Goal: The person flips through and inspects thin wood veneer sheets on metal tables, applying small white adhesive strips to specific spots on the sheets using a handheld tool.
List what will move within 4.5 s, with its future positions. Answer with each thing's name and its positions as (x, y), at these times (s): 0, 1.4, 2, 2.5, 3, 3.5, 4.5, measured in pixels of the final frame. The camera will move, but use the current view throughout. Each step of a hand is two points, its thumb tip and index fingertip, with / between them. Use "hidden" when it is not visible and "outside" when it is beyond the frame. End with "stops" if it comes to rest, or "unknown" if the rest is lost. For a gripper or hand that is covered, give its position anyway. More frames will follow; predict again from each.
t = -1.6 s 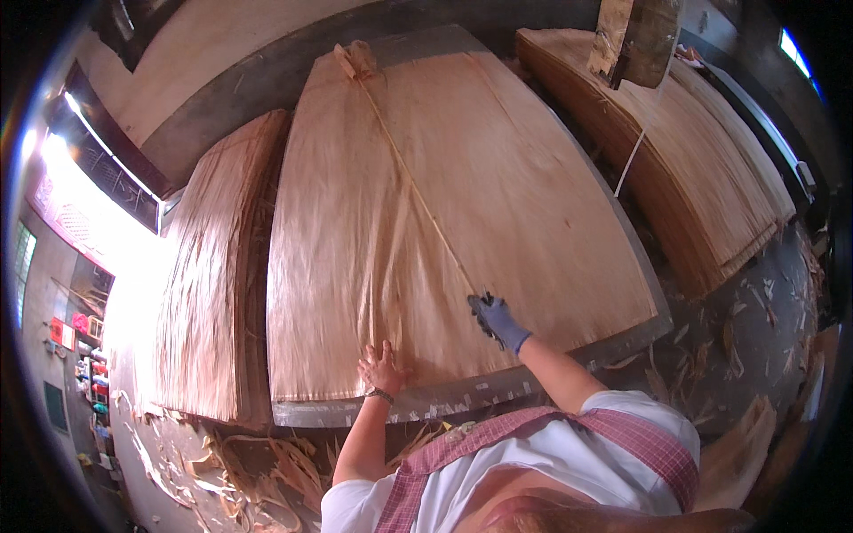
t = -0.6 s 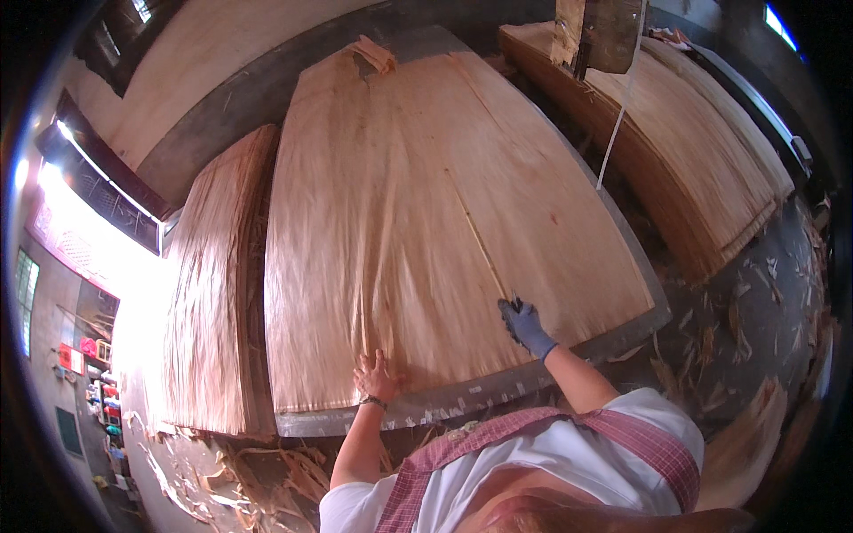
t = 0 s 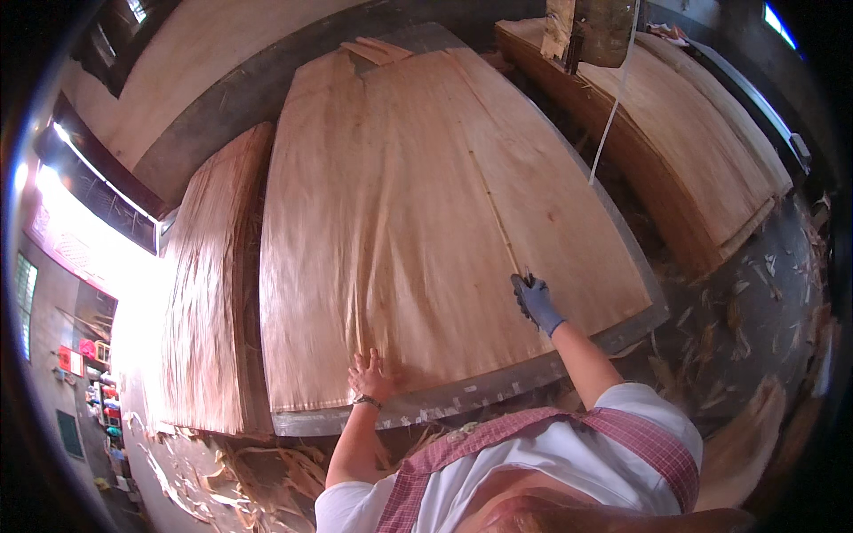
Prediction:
thin bamboo stick: (489, 195) (719, 181) hidden hidden hidden hidden hidden
small wood veneer sheet: (376, 51) (376, 51) (376, 51) (376, 51) (376, 51) (376, 51) (393, 42)
large wood veneer sheet: (446, 216) (465, 233) (494, 217) (393, 83) stops
left hand: (399, 378)/(373, 349) (521, 347)/(526, 358) (536, 343)/(533, 358) (568, 239)/(546, 232) (504, 169)/(488, 173) (423, 52)/(411, 51) (421, 28)/(421, 28)
right hand: (514, 275)/(521, 291) (732, 217)/(737, 205) (635, 281)/(617, 272) (612, 178)/(605, 178) (531, 81)/(527, 82) (486, 43)/(483, 45) (401, 21)/(401, 24)

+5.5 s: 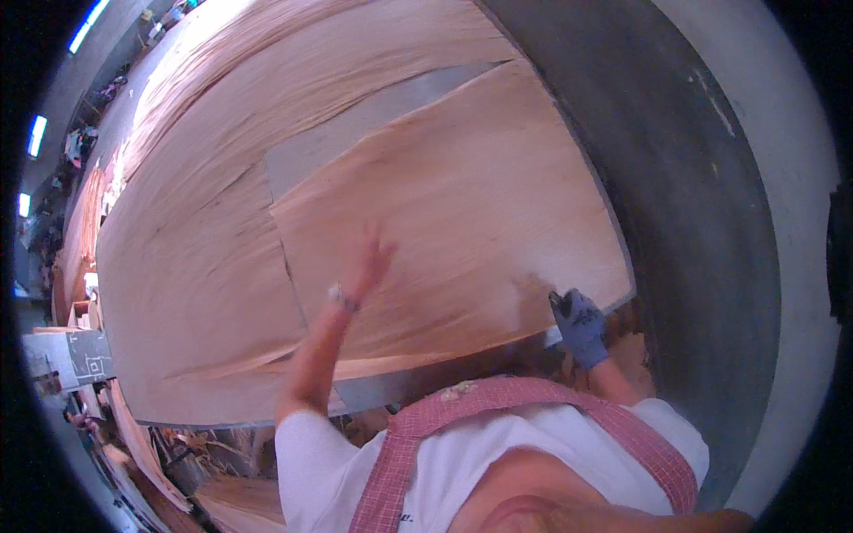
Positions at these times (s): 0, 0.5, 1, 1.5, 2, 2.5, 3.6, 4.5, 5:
small wood veneer sheet: (446, 227) (418, 220) (423, 208) (430, 201) (441, 200) stops
white adhesive tape strip: hidden hidden hidden hidden hidden hidden hidden (758, 42) (722, 93)
small utility knife: (554, 301) (535, 280) (536, 281) (535, 280) (532, 280) (598, 299) outside hidden hidden
left hand: (395, 252)/(380, 231) (375, 165)/(377, 147) (364, 134)/(362, 127) (393, 137)/(384, 106) (441, 232)/(423, 195) (472, 291)/(446, 270) (484, 213)/(450, 211) unknown
right hand: (555, 309)/(566, 305) (531, 283)/(540, 269) (532, 281)/(539, 271) (531, 284)/(538, 271) (530, 281)/(536, 272) (593, 301)/(597, 289) outside (695, 41)/(689, 31) (740, 40)/(737, 29)

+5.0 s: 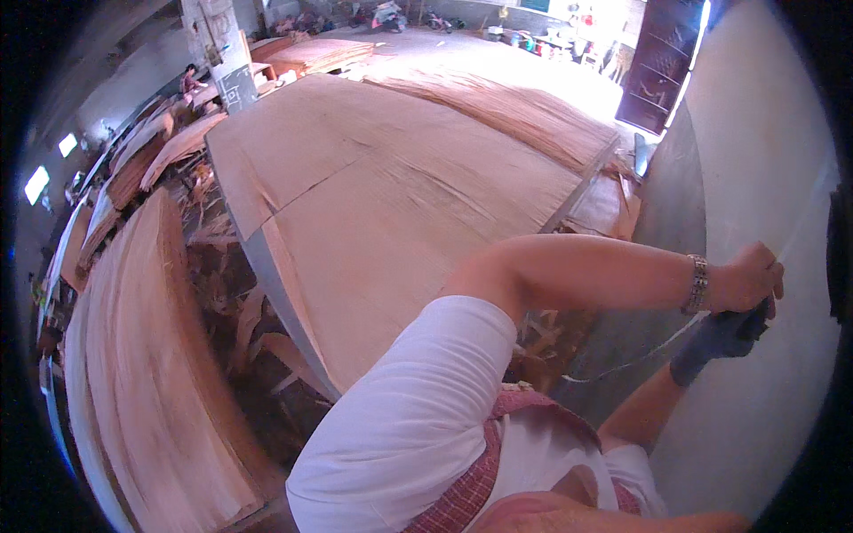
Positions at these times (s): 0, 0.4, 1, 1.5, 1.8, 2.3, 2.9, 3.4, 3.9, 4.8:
white adhesive tape strip: (660, 348) (585, 322) (550, 257) (540, 258) (504, 299) (362, 453) (227, 336) (242, 202) (298, 162) (403, 245)
small utility knife: hidden (620, 266) hidden hidden hidden hidden hidden hidden hidden (447, 220)
left hand: (770, 300)/(775, 286) (617, 274)/(606, 282) (518, 290)/(515, 296) (516, 274)/(507, 280) (461, 357)/(454, 364) (345, 448)/(340, 453) (165, 328)/(161, 327) (209, 195)/(209, 191) (325, 146)/(342, 126) (443, 203)/(445, 199)
right hand: (745, 301)/(754, 291) (605, 285)/(614, 255) (573, 237)/(574, 225) (540, 267)/(540, 267) (541, 265)/(539, 263) (438, 321)/(432, 313) (316, 341)/(314, 343) (279, 207)/(286, 193) (315, 143)/(325, 144) (452, 202)/(456, 208)

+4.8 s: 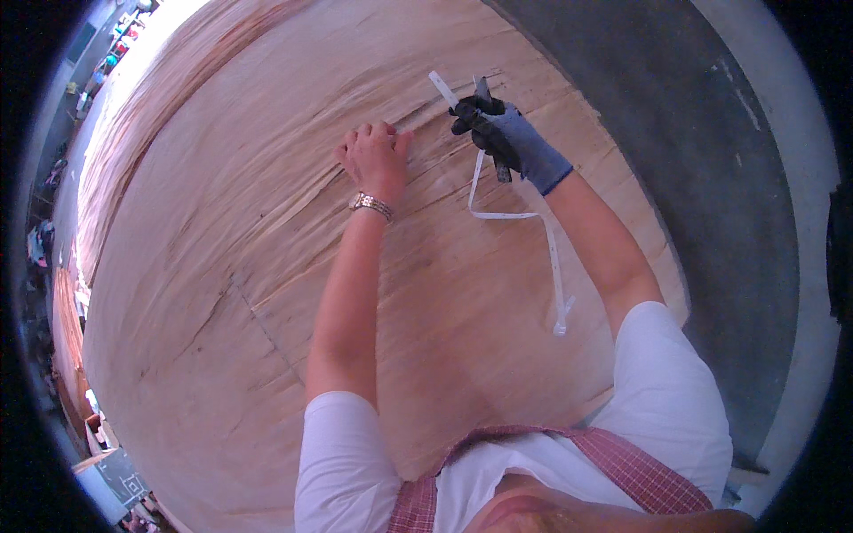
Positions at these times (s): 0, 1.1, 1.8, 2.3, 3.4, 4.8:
small wood veneer sheet: (460, 266) (460, 266) (460, 266) (460, 266) (463, 283) (470, 361)
white adhesive tape strip: (520, 216) (523, 225) (506, 234) (598, 206) (703, 315) (573, 461)
small utility knife: (492, 128) (476, 121) (407, 120) (684, 229) (780, 330) (580, 447)
left hand: (405, 136)/(390, 134) (400, 151)/(392, 129) (393, 189)/(369, 163) (460, 301)/(438, 259) (454, 321)/(423, 297) (481, 442)/(478, 430)
right hand: (462, 106)/(455, 110) (437, 104)/(434, 108) (395, 130)/(400, 120) (692, 199)/(687, 197) (772, 322)/(773, 316) (570, 468)/(569, 453)

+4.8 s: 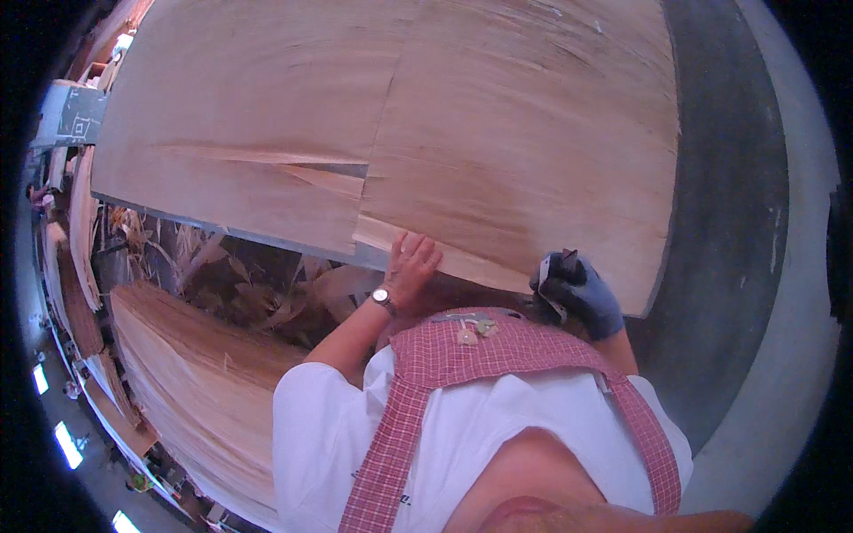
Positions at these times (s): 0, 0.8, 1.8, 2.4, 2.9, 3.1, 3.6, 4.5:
white adhesive tape strip: (546, 286) (483, 274) (445, 228) (435, 232) (427, 237) stops
small utility knife: (566, 270) (499, 253) (440, 190) (411, 179) (393, 178) (393, 178) (396, 176) (389, 181)
left hand: (428, 265)/(441, 246) (335, 197)/(317, 181) (350, 198)/(343, 166) (359, 185)/(349, 164) (357, 180)/(351, 173) (355, 178)/(352, 174) (356, 185)/(353, 174) (361, 182)/(361, 174)
right hand: (543, 286)/(544, 279) (476, 267)/(487, 266) (417, 190)/(415, 197) (391, 188)/(395, 193) (377, 188)/(380, 196) (376, 187)/(380, 197) (377, 183)/(380, 191) (371, 192)/(378, 199)

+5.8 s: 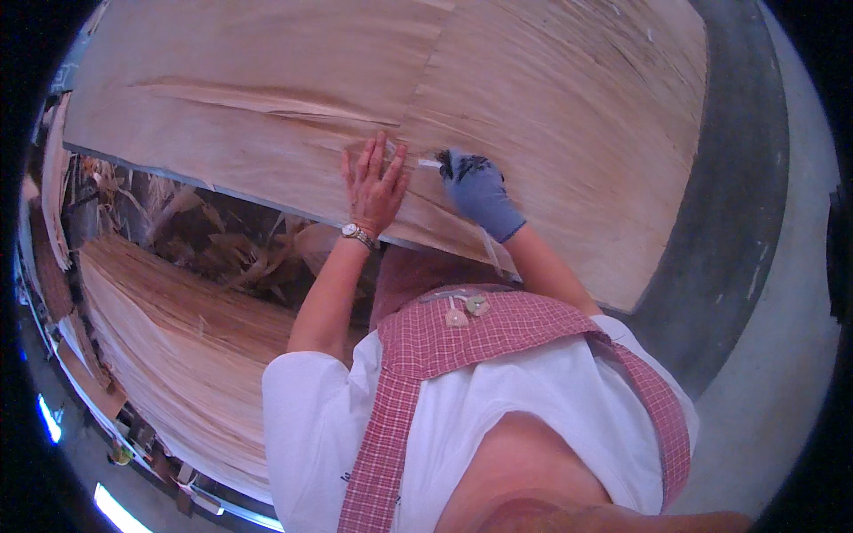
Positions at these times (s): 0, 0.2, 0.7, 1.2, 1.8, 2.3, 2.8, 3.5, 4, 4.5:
white adhesive tape strip: (488, 244) (497, 251) (376, 203) (381, 201) (401, 211) (484, 271) (561, 315) (511, 172) (501, 166) (503, 164)
small utility knife: (446, 164) (480, 194) (402, 198) (399, 192) (418, 209) (515, 238) (604, 314) (445, 178) (405, 178) (416, 175)
left hand: (404, 176)/(405, 146) (402, 177)/(403, 143) (366, 220)/(351, 193) (370, 228)/(374, 200) (381, 231)/(390, 200) (389, 237)/(395, 206) (395, 237)/(396, 205) (400, 239)/(393, 207) (389, 205)/(376, 183) (393, 203)/(384, 186)
right hand: (431, 172)/(436, 169) (461, 179)/(454, 181) (395, 209)/(395, 207) (385, 205)/(393, 209) (414, 219)/(423, 207) (498, 239)/(494, 243) (594, 307)/(590, 304) (433, 190)/(428, 187) (396, 190)/(406, 198) (403, 190)/(415, 194)

